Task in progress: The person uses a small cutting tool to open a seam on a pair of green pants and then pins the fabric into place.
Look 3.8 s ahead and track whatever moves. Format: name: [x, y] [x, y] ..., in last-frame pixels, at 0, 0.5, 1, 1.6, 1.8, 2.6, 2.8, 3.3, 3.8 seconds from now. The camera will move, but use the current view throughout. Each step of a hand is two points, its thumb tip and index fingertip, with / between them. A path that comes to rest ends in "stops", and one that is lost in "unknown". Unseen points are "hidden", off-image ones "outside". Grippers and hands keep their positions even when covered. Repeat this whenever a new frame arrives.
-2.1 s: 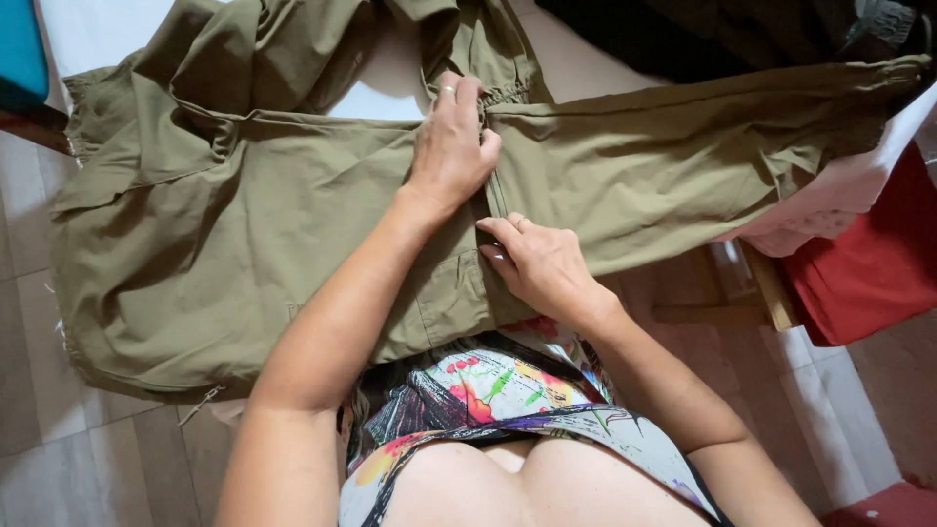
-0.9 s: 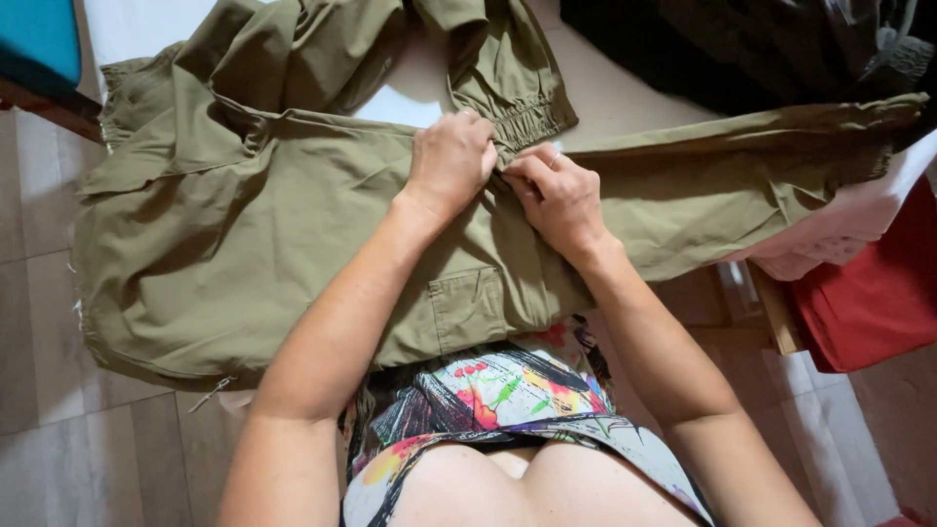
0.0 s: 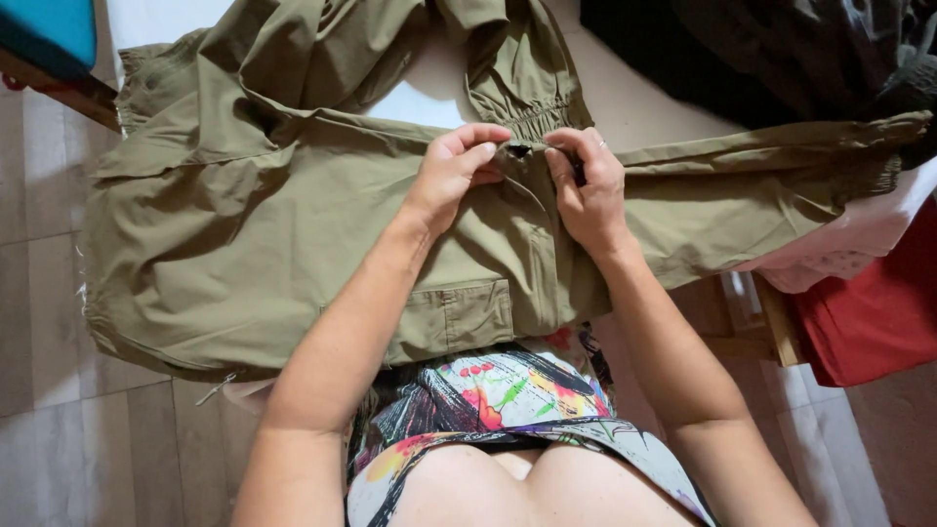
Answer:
small metal thread snips: [577, 168] [576, 168] [578, 165] [578, 185] [573, 190] [547, 180] stops
left hand: [496, 145]/[509, 130] [524, 176]/[523, 133] [523, 175]/[523, 139] [500, 177]/[505, 163] [492, 179]/[499, 170] [511, 169]/[509, 154] [508, 165]/[503, 152] [507, 161]/[498, 150] [504, 149]/[493, 143]
right hand: [553, 148]/[549, 139] [551, 149]/[548, 144] [558, 145]/[555, 146] [560, 175]/[547, 175] [553, 178]/[543, 182] [529, 171]/[523, 162] [531, 169]/[521, 167] [540, 163]/[528, 162] [519, 177]/[521, 161]

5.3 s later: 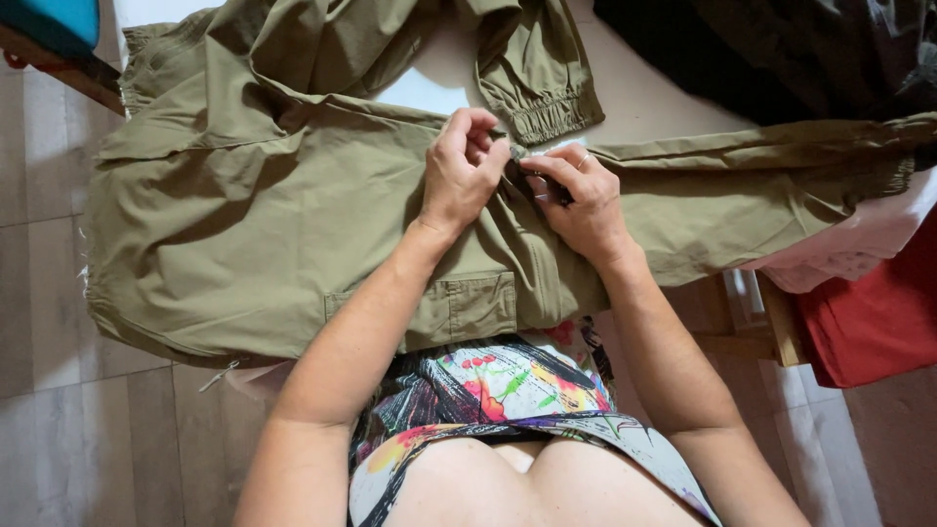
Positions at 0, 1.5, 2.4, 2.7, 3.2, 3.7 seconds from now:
small metal thread snips: [556, 189] [541, 202] [573, 168] [571, 167] [579, 167] [677, 134]
left hand: [503, 142]/[495, 123] [495, 171]/[487, 176] [505, 148]/[507, 135] [508, 134]/[507, 123] [517, 155]/[525, 132] [506, 138]/[502, 130]
right hand: [528, 174]/[521, 161] [519, 192]/[508, 183] [550, 152]/[547, 146] [550, 148]/[547, 150] [556, 146]/[552, 149] [650, 130]/[648, 126]

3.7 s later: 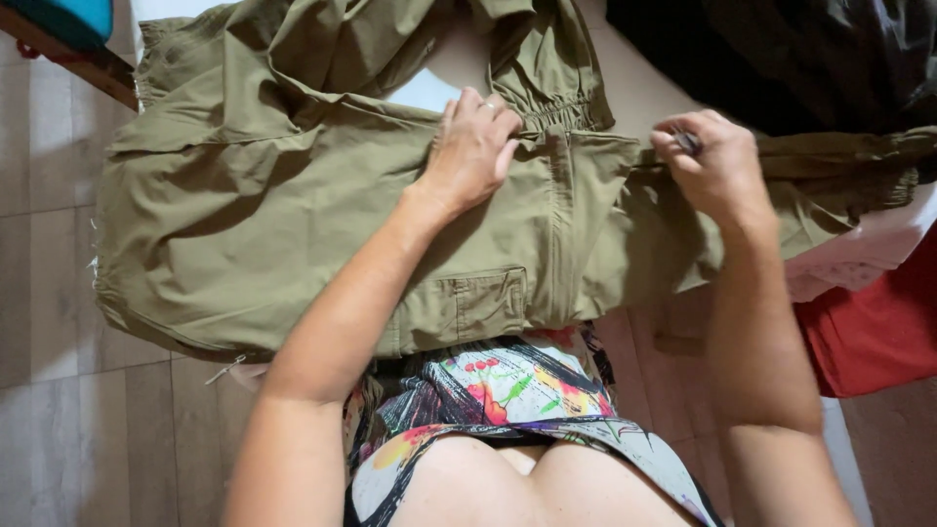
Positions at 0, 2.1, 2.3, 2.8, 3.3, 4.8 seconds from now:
olive green cargo pants: [392, 179] [451, 160] [421, 174] [431, 184] [431, 197] [440, 191]
small metal thread snips: [685, 142] hidden [623, 226] [599, 304] hidden [689, 279]
right hand: [658, 137]/[657, 132] [575, 104]/[592, 88] [572, 240]/[589, 207] [576, 298]/[578, 284] [671, 276]/[629, 278] [695, 254]/[662, 270]

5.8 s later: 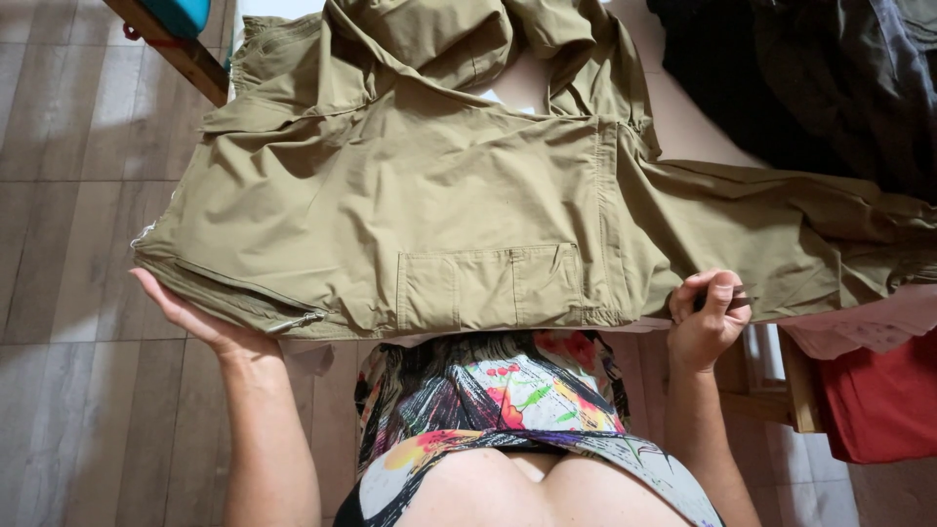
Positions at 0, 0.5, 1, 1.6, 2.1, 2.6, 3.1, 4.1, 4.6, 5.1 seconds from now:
olive green cargo pants: [490, 187] [491, 188] [488, 187] [489, 179] [493, 176] [496, 184] [494, 183] [475, 185] [540, 176] [598, 168]
small metal thread snips: [722, 300] [722, 300] [721, 298] [467, 266] [482, 265] [647, 236] [645, 236] hidden hidden hidden
left hand: [138, 269]/[174, 205] [139, 269]/[177, 205] [138, 270]/[172, 206] [142, 270]/[176, 206] [147, 267]/[178, 205] [142, 269]/[172, 210] [148, 270]/[178, 212] [104, 290]/[155, 223] [311, 265]/[279, 229] [314, 255]/[305, 236]
right hand: [726, 276]/[692, 289] [725, 275]/[692, 289] [727, 273]/[692, 287] [490, 212]/[438, 205] [516, 213]/[476, 196] [682, 212]/[644, 184] [687, 212]/[647, 183] [609, 204]/[643, 204] unknown

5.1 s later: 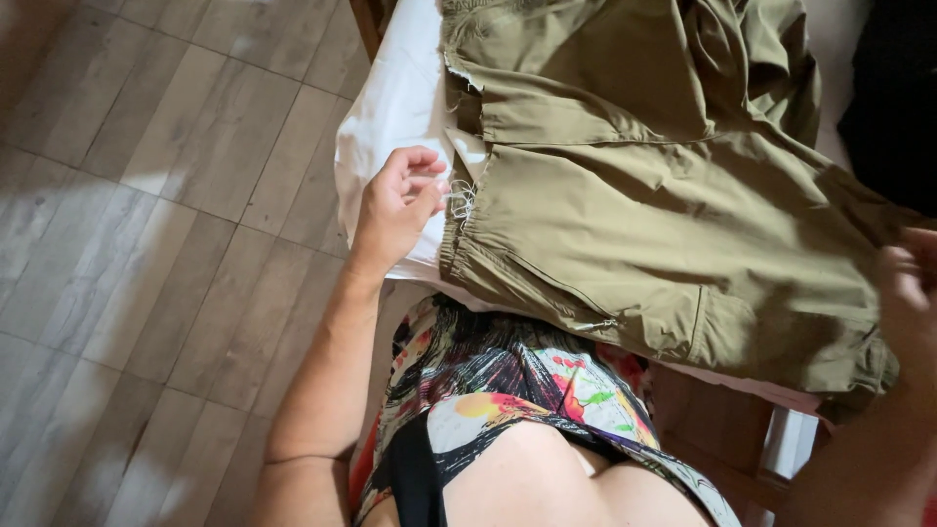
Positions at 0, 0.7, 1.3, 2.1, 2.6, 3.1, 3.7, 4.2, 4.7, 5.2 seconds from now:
olive green cargo pants: [732, 202] [732, 204] [740, 196] [701, 202] [708, 187] [714, 197] [722, 194] [729, 197] [739, 197] [746, 196]
small metal thread snips: hidden [753, 270] [827, 267] [798, 190] [776, 132] [749, 351] [669, 340] [672, 290] [562, 258] [556, 249]
left hand: [443, 185]/[440, 164] [482, 222]/[473, 212] [501, 242]/[460, 249] [501, 227]/[503, 220] [501, 225]/[485, 234] [505, 205]/[468, 228] [513, 241]/[515, 227] [515, 255]/[511, 253] [525, 253]/[511, 257] [523, 241]/[495, 253]
right hand: [897, 252]/[903, 234] [738, 259]/[747, 260] [805, 249]/[803, 253] [676, 52]/[685, 83] [750, 120]/[753, 100] [730, 339]/[735, 326] [643, 333]/[652, 309] [632, 285]/[635, 274] [532, 250]/[538, 230] [529, 242]/[535, 225]

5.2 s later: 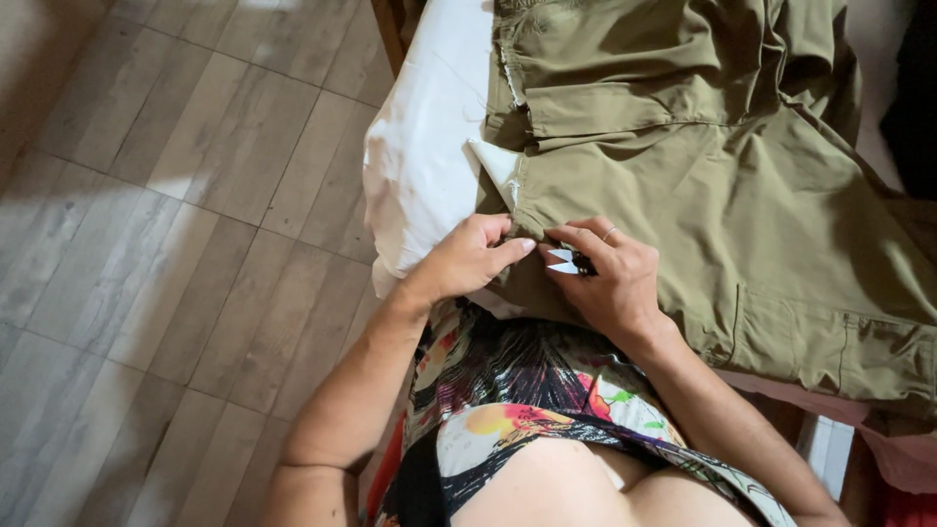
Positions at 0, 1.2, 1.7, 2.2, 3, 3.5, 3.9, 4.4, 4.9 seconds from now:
olive green cargo pants: [769, 205] [762, 201] [767, 195] [769, 193] [756, 178] [759, 185] [755, 181] [770, 181] [778, 178]
small metal thread snips: [571, 262] [554, 293] [549, 292] [571, 293] [811, 235] [818, 238] stops
left hand: [538, 252]/[510, 264] [516, 239]/[524, 248] [538, 229]/[521, 257] [524, 221]/[518, 230] [514, 216]/[520, 216] [535, 264]/[536, 246] [524, 266]/[523, 260] [609, 309]/[589, 254] [622, 240]/[619, 224]
right hand: [544, 253]/[550, 237] [548, 268]/[541, 257] [543, 270]/[538, 253] [565, 278]/[569, 260] [795, 237]/[839, 208] [617, 296]/[625, 284] [628, 293]/[637, 280] [691, 267]/[693, 262] [660, 298]/[669, 272]

